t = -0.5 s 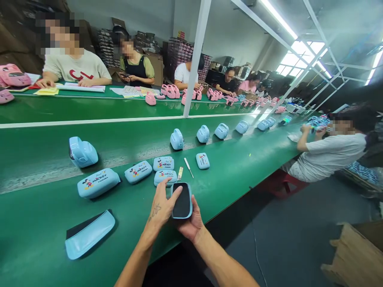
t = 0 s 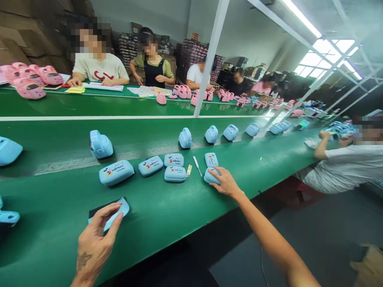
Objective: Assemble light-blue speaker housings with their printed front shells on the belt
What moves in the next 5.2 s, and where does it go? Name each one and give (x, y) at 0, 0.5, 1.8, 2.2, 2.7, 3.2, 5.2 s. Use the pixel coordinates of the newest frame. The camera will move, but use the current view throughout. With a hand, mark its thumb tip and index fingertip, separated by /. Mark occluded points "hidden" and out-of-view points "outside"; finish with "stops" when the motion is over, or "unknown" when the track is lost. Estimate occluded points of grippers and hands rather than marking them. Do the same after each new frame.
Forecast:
printed front shell with black mesh: (111, 214) (111, 214) (106, 220) (95, 228) (90, 224) (88, 224) (179, 127)
left hand: (123, 212)/(119, 206) (80, 223)/(78, 220) (92, 228)/(95, 230) (88, 232)/(78, 230) (85, 225)/(80, 221) (84, 224)/(80, 222) unknown
right hand: (211, 183)/(208, 171) (182, 190)/(180, 184) (116, 210)/(115, 198) (117, 209)/(110, 214) (104, 207)/(99, 210) (102, 208)/(97, 204) (191, 127)/(175, 124)

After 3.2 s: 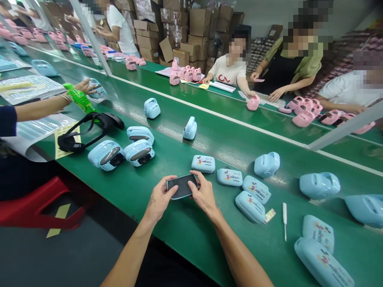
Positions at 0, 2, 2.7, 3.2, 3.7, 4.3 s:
light-blue speaker housing with handle: (267, 165) hidden (200, 151) (176, 170) (173, 180) (171, 187)
printed front shell with black mesh: (181, 187) (317, 161) (220, 159) (185, 173) (168, 182) (171, 191)
right hand: (190, 181)/(188, 174) (345, 170)/(309, 149) (222, 165)/(222, 147) (186, 180)/(186, 162) (173, 194)/(175, 174) (170, 216)/(174, 171)

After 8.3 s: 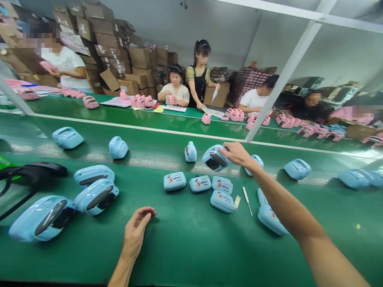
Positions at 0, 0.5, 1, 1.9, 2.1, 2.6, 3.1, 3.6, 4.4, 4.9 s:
light-blue speaker housing with handle: (215, 158) (151, 222) (146, 222) (130, 224) (132, 223) (141, 224) (140, 226) (139, 218) (143, 223) (139, 225)
Mickey-printed front shell: (175, 180) (175, 180) (173, 182) (144, 214) (145, 213) (143, 218) (149, 222) (137, 218) (146, 222) (129, 231)
left hand: (151, 212)/(151, 209) (130, 218)/(148, 208) (128, 220)/(141, 212) (140, 215)/(130, 207) (143, 214)/(132, 207) (139, 213)/(140, 208) (145, 216)/(140, 209) (133, 215)/(137, 207) (143, 213)/(141, 207) (122, 225)/(142, 209)
right hand: (216, 150)/(221, 155) (176, 194)/(167, 183) (178, 187)/(173, 180) (146, 222)/(145, 204) (146, 224)/(145, 206) (153, 234)/(145, 203) (152, 247)/(144, 210) (153, 230)/(150, 196) (149, 242)/(142, 210) (152, 250)/(151, 189)

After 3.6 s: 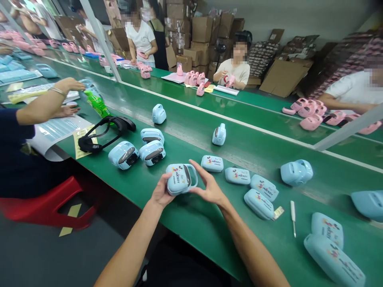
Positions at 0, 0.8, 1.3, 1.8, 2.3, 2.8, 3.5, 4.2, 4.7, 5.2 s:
light-blue speaker housing with handle: (182, 179) (183, 184) (181, 184) (181, 185) (185, 187) (182, 187) (183, 187) (181, 186) (181, 188) (179, 190)
Mickey-printed front shell: (178, 178) (183, 184) (172, 185) (171, 185) (182, 187) (187, 187) (186, 189) (172, 185) (178, 194) (182, 192)
left hand: (174, 174)/(177, 169) (182, 176)/(180, 171) (167, 178)/(182, 173) (167, 177)/(179, 173) (180, 181)/(183, 173) (183, 183)/(177, 170) (187, 181)/(179, 173) (170, 178)/(182, 170) (173, 199)/(169, 170) (181, 188)/(172, 171)
right hand: (189, 193)/(191, 164) (183, 200)/(181, 173) (187, 208)/(195, 159) (185, 211)/(192, 163) (183, 216)/(183, 170) (184, 214)/(184, 170) (180, 215)/(180, 172) (201, 183)/(199, 159) (202, 185)/(199, 161) (182, 225)/(181, 177)

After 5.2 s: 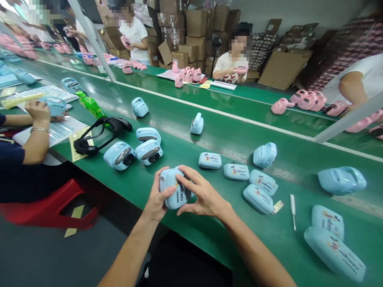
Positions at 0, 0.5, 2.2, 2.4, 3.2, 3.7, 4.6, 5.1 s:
light-blue speaker housing with handle: (175, 188) (173, 191) (176, 180) (175, 180) (175, 180) (174, 184) (186, 186) (189, 187)
left hand: (176, 186)/(167, 170) (181, 190)/(170, 174) (159, 171)/(168, 173) (154, 172)/(167, 173) (154, 172)/(167, 172) (153, 175)/(172, 175) (192, 199)/(190, 178) (193, 196)/(193, 180)

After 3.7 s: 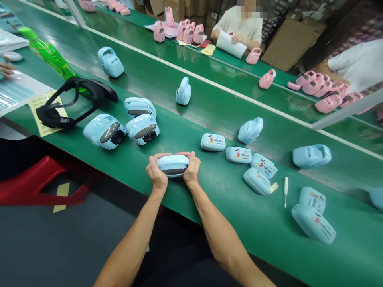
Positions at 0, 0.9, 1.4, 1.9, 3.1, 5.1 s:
light-blue speaker housing with handle: (173, 165) (188, 168) (190, 169) (190, 169) (187, 166) (192, 163)
small white screwdriver: (286, 190) (286, 190) (286, 190) (286, 190) (286, 190) (288, 172)
left hand: (149, 156)/(169, 156) (194, 181)/(192, 159) (196, 179)/(195, 161) (196, 178)/(196, 166) (193, 175)/(191, 159) (195, 172)/(195, 156)
right hand: (193, 150)/(175, 156) (193, 178)/(195, 152) (193, 177)/(201, 157) (194, 175)/(201, 157) (194, 172)/(194, 152) (289, 180)/(286, 176)

